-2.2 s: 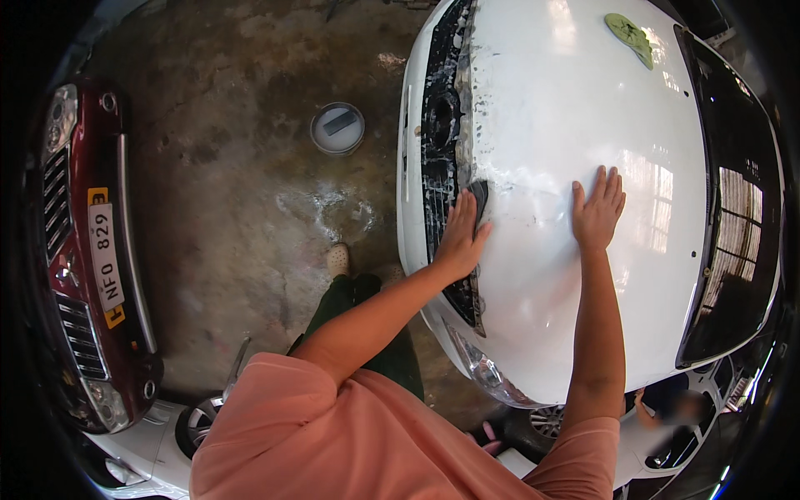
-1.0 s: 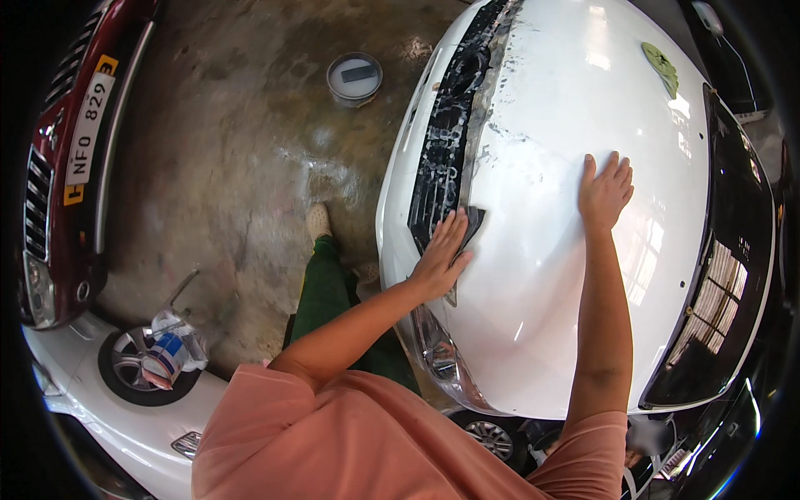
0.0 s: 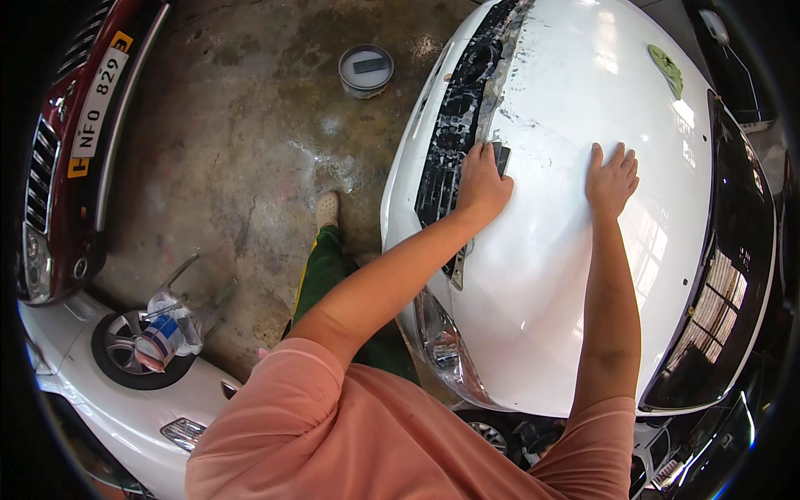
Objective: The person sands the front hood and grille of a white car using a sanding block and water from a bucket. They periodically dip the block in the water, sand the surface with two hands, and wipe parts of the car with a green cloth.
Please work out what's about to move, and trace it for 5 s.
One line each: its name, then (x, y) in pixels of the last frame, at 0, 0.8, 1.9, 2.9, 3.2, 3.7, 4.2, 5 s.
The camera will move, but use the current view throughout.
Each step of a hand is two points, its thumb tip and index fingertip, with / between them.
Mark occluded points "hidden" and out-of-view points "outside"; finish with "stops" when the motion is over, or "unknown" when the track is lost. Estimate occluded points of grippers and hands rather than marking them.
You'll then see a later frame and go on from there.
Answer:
dark gray sandpaper sanding block: (498, 159) (486, 179) (479, 191) (453, 219) (462, 169) (454, 214) (468, 254) (471, 250)
left hand: (506, 176)/(484, 145) (489, 186)/(481, 163) (473, 203)/(478, 176) (451, 224)/(455, 202) (460, 189)/(465, 166) (454, 226)/(457, 202) (456, 261)/(467, 232) (464, 266)/(471, 234)

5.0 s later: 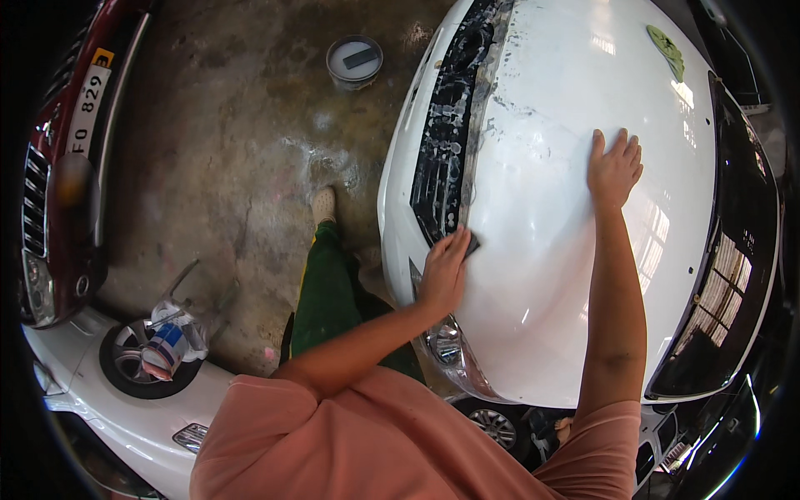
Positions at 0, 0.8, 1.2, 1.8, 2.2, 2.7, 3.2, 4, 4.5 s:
dark gray sandpaper sanding block: (468, 245) (477, 176) (477, 173) (488, 97) (490, 88) (457, 275) (280, 215) (237, 115) (310, 52)
left hand: (462, 262)/(466, 228) (473, 194)/(476, 161) (474, 189)/(475, 159) (486, 109)/(486, 89) (487, 102)/(487, 80) (450, 287)/(461, 259) (283, 224)/(291, 212) (218, 111)/(225, 86) (291, 81)/(300, 41)
right hand: (598, 137)/(625, 134) (596, 136)/(624, 132) (595, 136)/(623, 133) (595, 135)/(623, 132) (593, 133)/(622, 128) (596, 134)/(625, 131) (474, 201)/(500, 185) (255, 97)/(258, 114) (319, 41)/(319, 55)

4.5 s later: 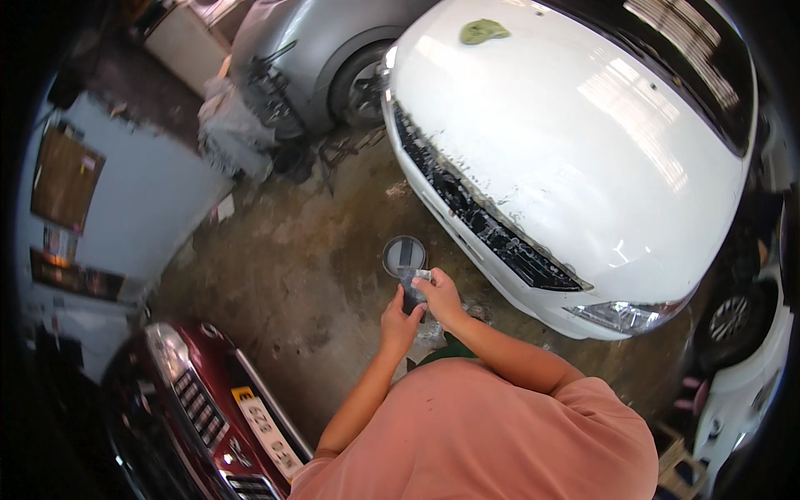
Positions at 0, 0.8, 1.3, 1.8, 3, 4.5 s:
dark gray sandpaper sanding block: (414, 287) (483, 242) (543, 284) (579, 289) (581, 288) (572, 287)
left hand: (422, 307)/(399, 287) (478, 258)/(480, 247) (585, 205)/(603, 193) (611, 206)/(629, 186) unknown
right hand: (415, 280)/(421, 285) (491, 239)/(487, 234) (557, 282)/(550, 282) (582, 286)/(573, 288) (579, 283)/(571, 287) (569, 279)/(564, 282)

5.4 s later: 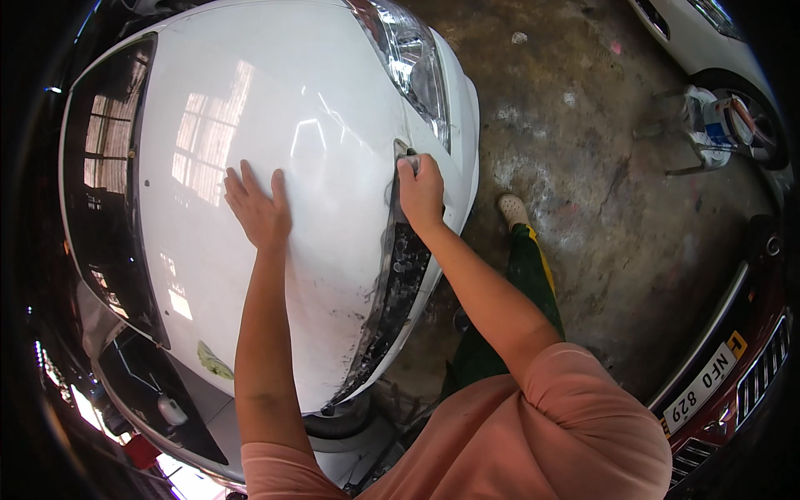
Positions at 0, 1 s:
dark gray sandpaper sanding block: (410, 162) (406, 215)
right hand: (401, 166)/(409, 171) (395, 210)/(404, 211)

